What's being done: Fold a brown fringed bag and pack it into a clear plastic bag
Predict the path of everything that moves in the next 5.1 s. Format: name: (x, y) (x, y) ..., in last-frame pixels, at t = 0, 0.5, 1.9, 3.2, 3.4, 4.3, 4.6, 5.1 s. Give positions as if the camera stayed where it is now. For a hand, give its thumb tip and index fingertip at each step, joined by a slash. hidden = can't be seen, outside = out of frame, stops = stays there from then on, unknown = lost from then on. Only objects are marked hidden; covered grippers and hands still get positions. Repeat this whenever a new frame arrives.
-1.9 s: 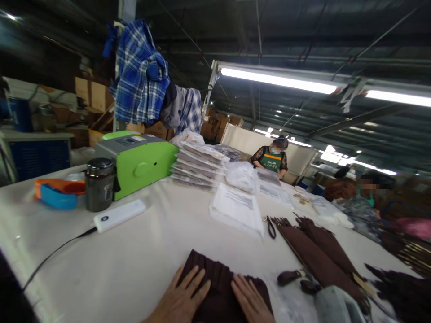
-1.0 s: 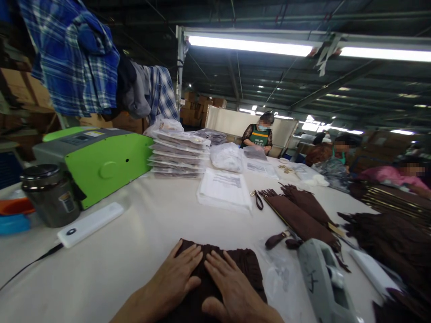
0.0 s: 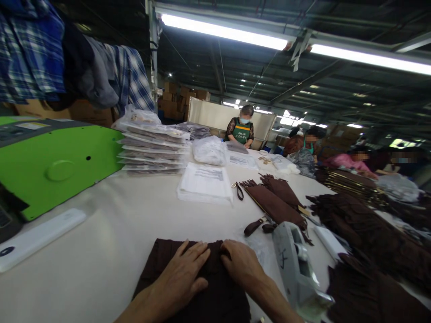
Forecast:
brown fringed bag: (194, 285) (191, 287) (191, 270) (193, 268) (191, 268) stops
left hand: (199, 282)/(213, 253) (198, 290)/(213, 255) (136, 316)/(154, 292) (131, 305)/(144, 268) (138, 305)/(143, 261) outside/(131, 286) outside/(123, 303) (118, 275)/(132, 267)
right hand: (227, 255)/(223, 254) (218, 252)/(214, 257) (204, 297)/(193, 268) (173, 291)/(154, 288) (177, 288)/(161, 283) outside outside (173, 321)/(175, 322)

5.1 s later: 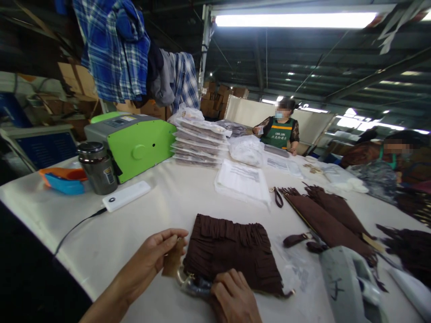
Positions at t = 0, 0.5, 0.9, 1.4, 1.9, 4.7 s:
brown fringed bag: (230, 255) (235, 254) (235, 254) (236, 253) (235, 252) (224, 243)
small clear plastic pouch: (295, 267) (295, 267) (295, 267) (295, 267) (295, 267) (280, 288)
left hand: (180, 237)/(186, 235) (195, 240)/(197, 227) (204, 239)/(208, 232) (205, 230)/(207, 223) (213, 282)/(219, 241) unknown
right hand: (215, 292)/(215, 295) (219, 289)/(216, 290) (222, 288)/(216, 289) (215, 277)/(217, 285) (272, 266)/(272, 248) (296, 315)/(291, 313)

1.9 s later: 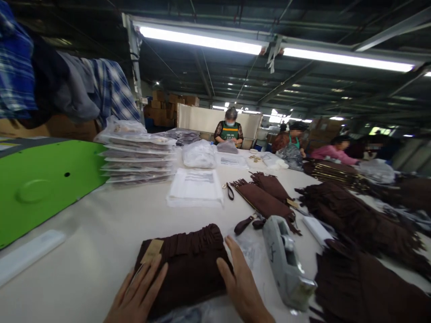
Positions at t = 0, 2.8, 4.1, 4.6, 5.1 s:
brown fringed bag: (185, 269) (172, 265) (183, 266) (184, 249) (186, 245)
small clear plastic pouch: (251, 251) (231, 281) (186, 262) (184, 252) hidden
right hand: (219, 264)/(220, 246) (239, 302)/(236, 302) (202, 243)/(198, 236) (225, 226)/(222, 226) (237, 221)/(239, 214)

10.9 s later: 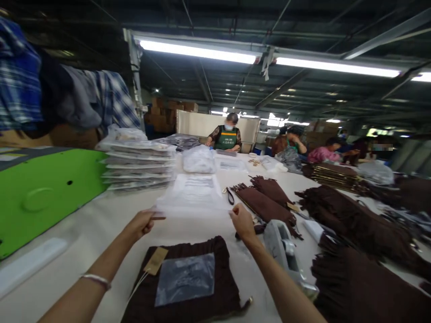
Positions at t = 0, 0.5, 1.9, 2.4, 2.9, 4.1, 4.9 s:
brown fringed bag: (185, 283) (185, 283) hidden hidden (181, 284) (170, 295) (163, 299)
small clear plastic pouch: (186, 278) (186, 278) hidden hidden (184, 290) (178, 277) (174, 287)
large clear printed plastic bag: (193, 202) (189, 205) hidden hidden (183, 254) (180, 253) (182, 261)
right hand: (231, 212)/(234, 213) (220, 213)/(227, 213) unknown

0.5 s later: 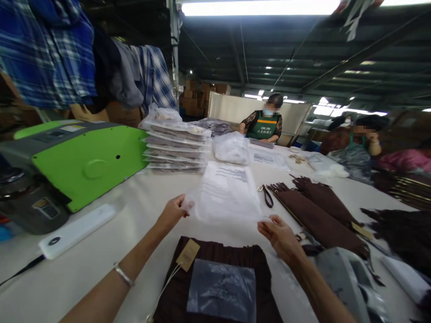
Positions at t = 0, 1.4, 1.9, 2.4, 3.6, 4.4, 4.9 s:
brown fringed bag: (219, 285) hidden hidden (219, 304) outside outside outside
small clear plastic pouch: (222, 291) hidden hidden (222, 312) (219, 300) (215, 316) outside
large clear printed plastic bag: (226, 202) hidden hidden (216, 256) (215, 256) (217, 269) (220, 278)

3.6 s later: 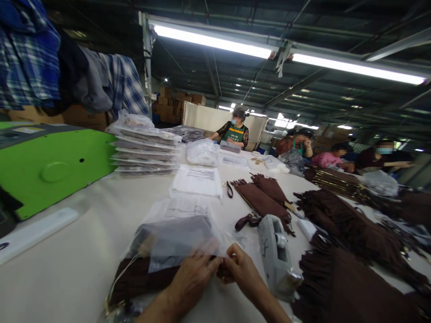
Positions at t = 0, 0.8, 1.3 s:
small clear plastic pouch: (176, 251) (174, 258) (172, 263)
large clear printed plastic bag: (178, 233) (180, 241) (181, 246)

